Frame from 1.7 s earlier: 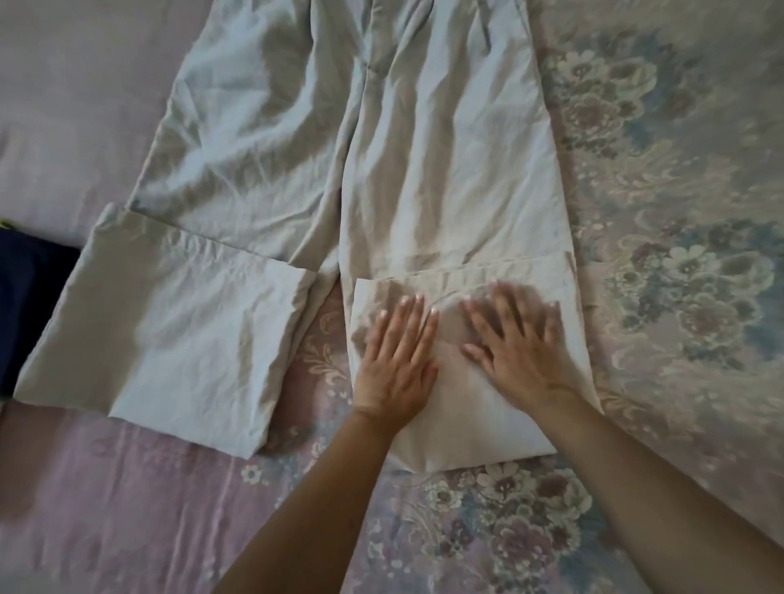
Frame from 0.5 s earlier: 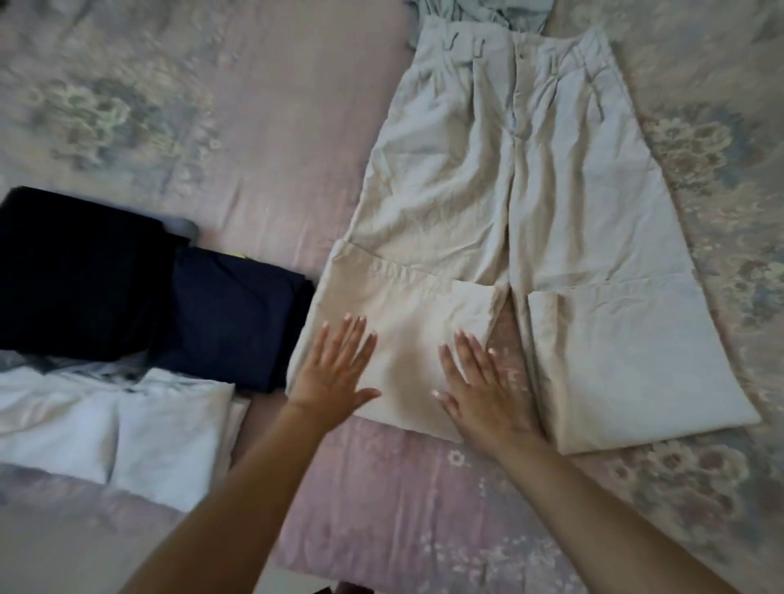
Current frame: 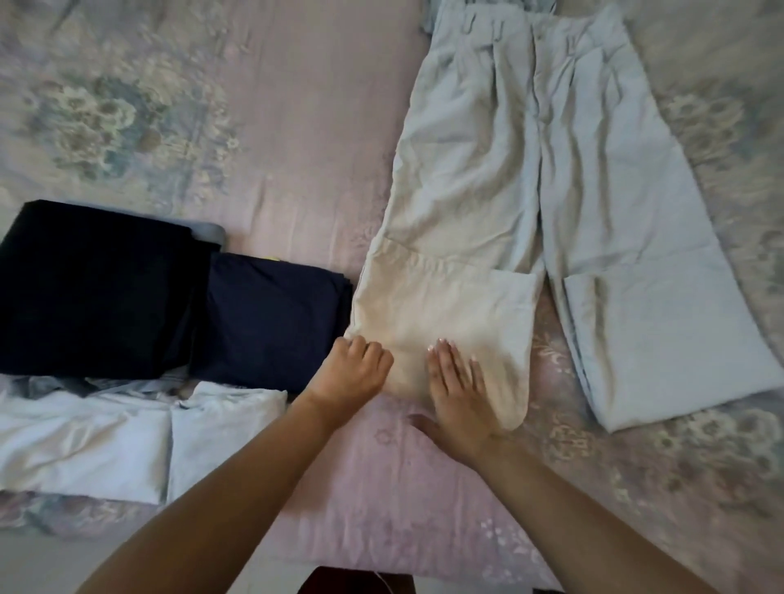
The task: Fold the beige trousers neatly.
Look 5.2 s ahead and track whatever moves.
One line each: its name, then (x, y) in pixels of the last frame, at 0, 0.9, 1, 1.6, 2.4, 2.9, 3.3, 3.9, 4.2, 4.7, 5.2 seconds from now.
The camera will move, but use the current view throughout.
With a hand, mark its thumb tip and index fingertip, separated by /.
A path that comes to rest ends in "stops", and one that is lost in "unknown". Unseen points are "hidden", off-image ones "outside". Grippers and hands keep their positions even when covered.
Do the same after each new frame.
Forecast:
beige trousers: (545, 220) (595, 223) (610, 208) (575, 219) (578, 237) (588, 237) (562, 283) (529, 296) (536, 286) (533, 278) (545, 281)
left hand: (352, 375)/(369, 366) (608, 253)/(635, 261) (663, 257)/(691, 265) (732, 302)/(761, 300) (657, 405)/(640, 378) (593, 393)/(559, 390) (494, 432)/(474, 422) (544, 371)/(533, 329) (538, 324)/(511, 292) (532, 323)/(505, 299) (532, 325)/(513, 290)
right hand: (405, 405)/(432, 342) (699, 347)/(720, 338) (756, 352)/(773, 350) (779, 377)/(780, 379) (750, 363)/(735, 365) (700, 409)/(692, 413) (593, 489)/(593, 478) (557, 422)/(556, 384) (583, 364)/(569, 343) (487, 174)/(525, 125) (670, 116)/(665, 106)

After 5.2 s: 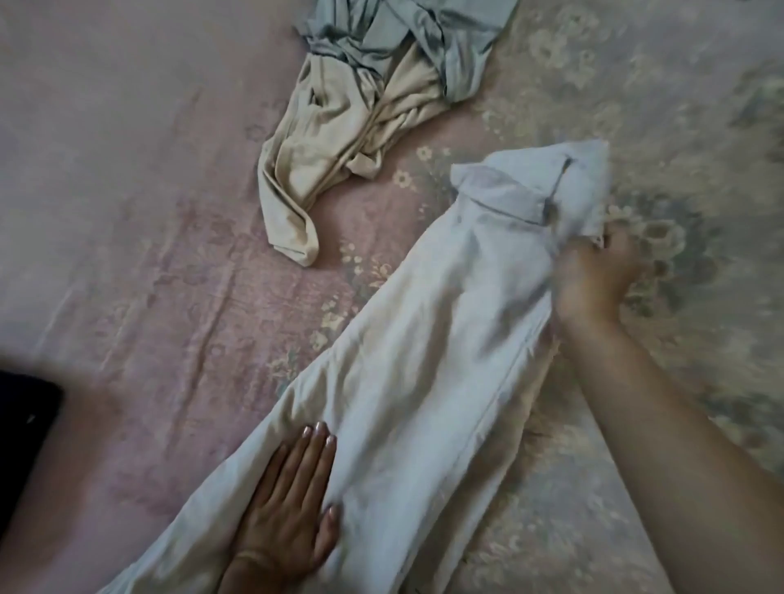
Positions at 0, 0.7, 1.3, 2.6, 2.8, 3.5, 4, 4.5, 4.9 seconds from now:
beige trousers: (416, 392) (389, 440) (379, 439) outside outside (468, 583) (455, 583) outside outside
left hand: (333, 496)/(327, 431) (337, 493)/(324, 431) (448, 578)/(458, 523) outside/(90, 578) (150, 547)/(152, 578) (168, 546)/(135, 529) outside/(132, 585) (165, 485)/(180, 483) (532, 448)/(512, 418)
right hand: (578, 246)/(576, 229) (570, 255)/(558, 263) (606, 260)/(601, 269) (651, 588)/(679, 532) (416, 533)/(440, 487) outside outside outside outside

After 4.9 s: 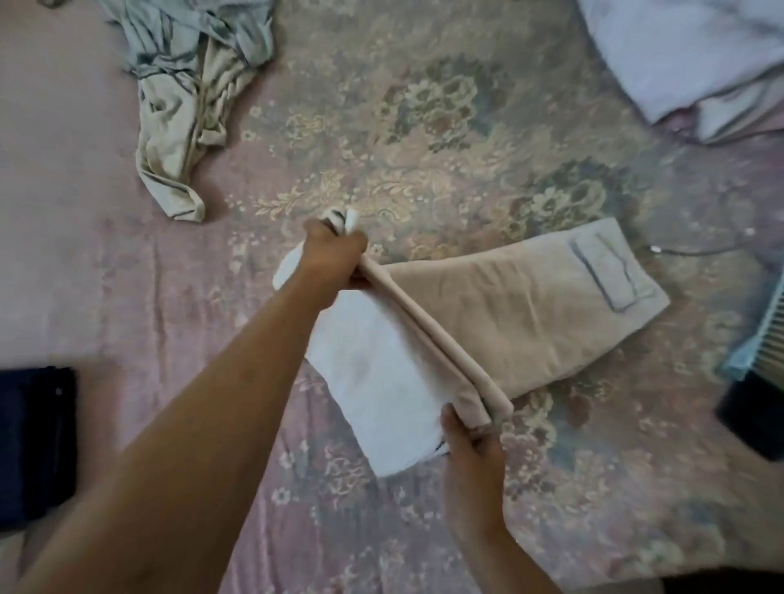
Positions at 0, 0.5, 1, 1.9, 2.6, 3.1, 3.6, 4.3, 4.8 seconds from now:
beige trousers: (453, 337) (488, 330) (475, 327) (585, 295) (589, 284) (584, 279) (584, 280) (597, 273) (597, 273)
left hand: (370, 242)/(354, 233) (461, 262)/(443, 246) (370, 368)/(400, 311) (569, 191)/(580, 188) (491, 234)/(486, 228) (470, 258)/(472, 248) (466, 242)/(470, 242) (583, 217)/(590, 184) (564, 276)/(577, 248)
right hand: (447, 408)/(458, 388) (504, 401)/(514, 399) (371, 463)/(413, 409) (623, 354)/(617, 336) (672, 304)/(672, 320) (546, 386)/(539, 375) (571, 391)/(563, 397) (585, 302)/(593, 276) (596, 305)/(624, 272)

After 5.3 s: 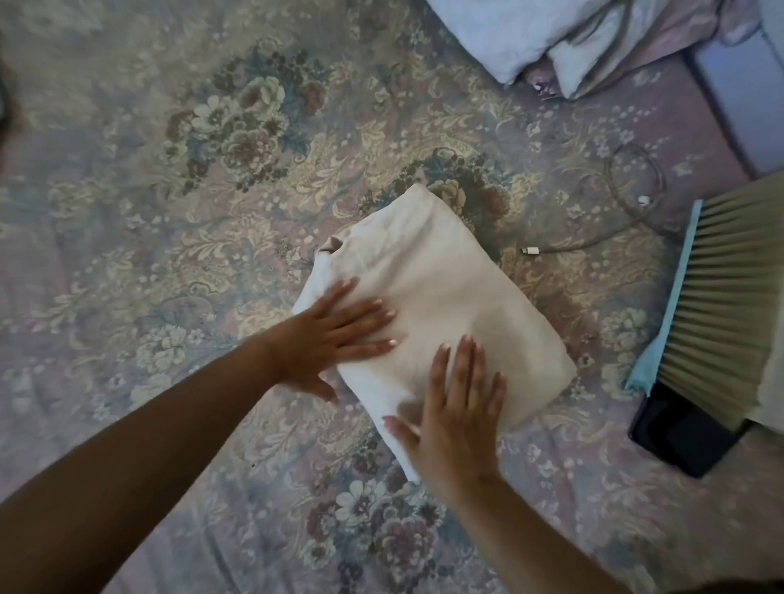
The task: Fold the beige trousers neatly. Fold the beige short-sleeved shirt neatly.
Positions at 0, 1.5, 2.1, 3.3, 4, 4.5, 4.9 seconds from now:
beige trousers: (435, 321) outside outside outside outside stops
left hand: (345, 396)/(395, 328) outside unknown
right hand: (385, 414)/(448, 358) outside unknown

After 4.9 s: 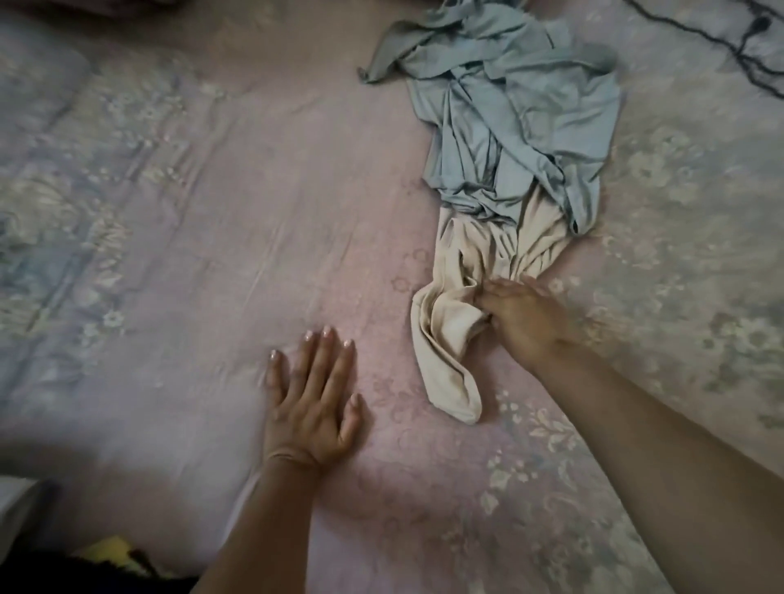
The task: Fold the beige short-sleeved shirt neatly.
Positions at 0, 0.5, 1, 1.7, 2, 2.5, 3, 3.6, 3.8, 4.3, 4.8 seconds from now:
beige short-sleeved shirt: (472, 288) (520, 586) hidden hidden hidden hidden hidden hidden hidden hidden hidden
left hand: (353, 394)/(342, 342) (351, 446)/(335, 392) unknown
right hand: (489, 311)/(466, 294) outside unknown

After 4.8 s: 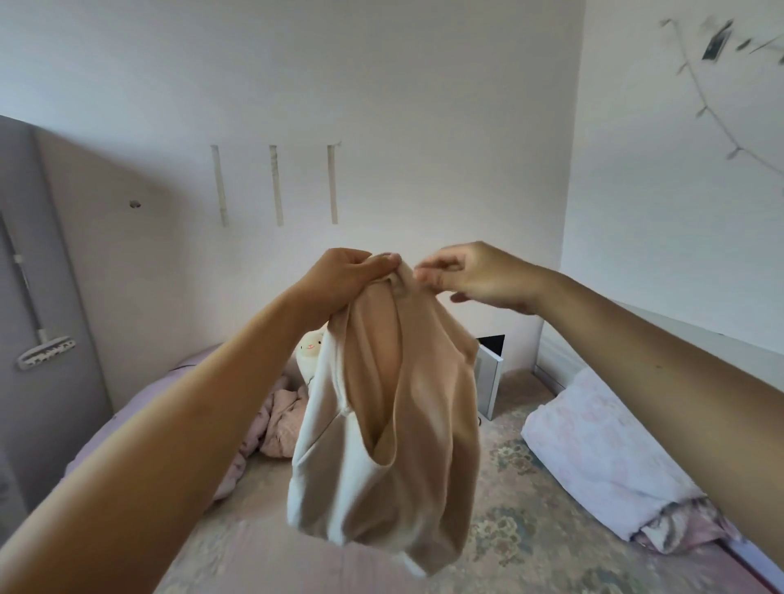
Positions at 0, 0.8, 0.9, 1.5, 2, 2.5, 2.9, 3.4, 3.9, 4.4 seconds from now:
beige short-sleeved shirt: (392, 423) (410, 465) (413, 459) (395, 460) (368, 433) (368, 428) (363, 431) (346, 431) (363, 418) (378, 403)
left hand: (401, 258)/(384, 289) (383, 409)/(365, 403) (382, 430)/(367, 423) (303, 402)/(306, 405) (282, 303)/(284, 302) (300, 329)/(293, 330) (296, 323)/(293, 332) (312, 304)/(298, 308) (275, 333)/(272, 330) (277, 290)/(273, 301)
right hand: (411, 289)/(418, 291) (366, 299)/(380, 307) (368, 297)/(381, 305) (436, 285)/(448, 307) (444, 330)/(443, 316) (460, 284)/(464, 300) (463, 288)/(454, 296) (448, 327)/(445, 331) (456, 306)/(447, 313) (460, 306)/(461, 310)

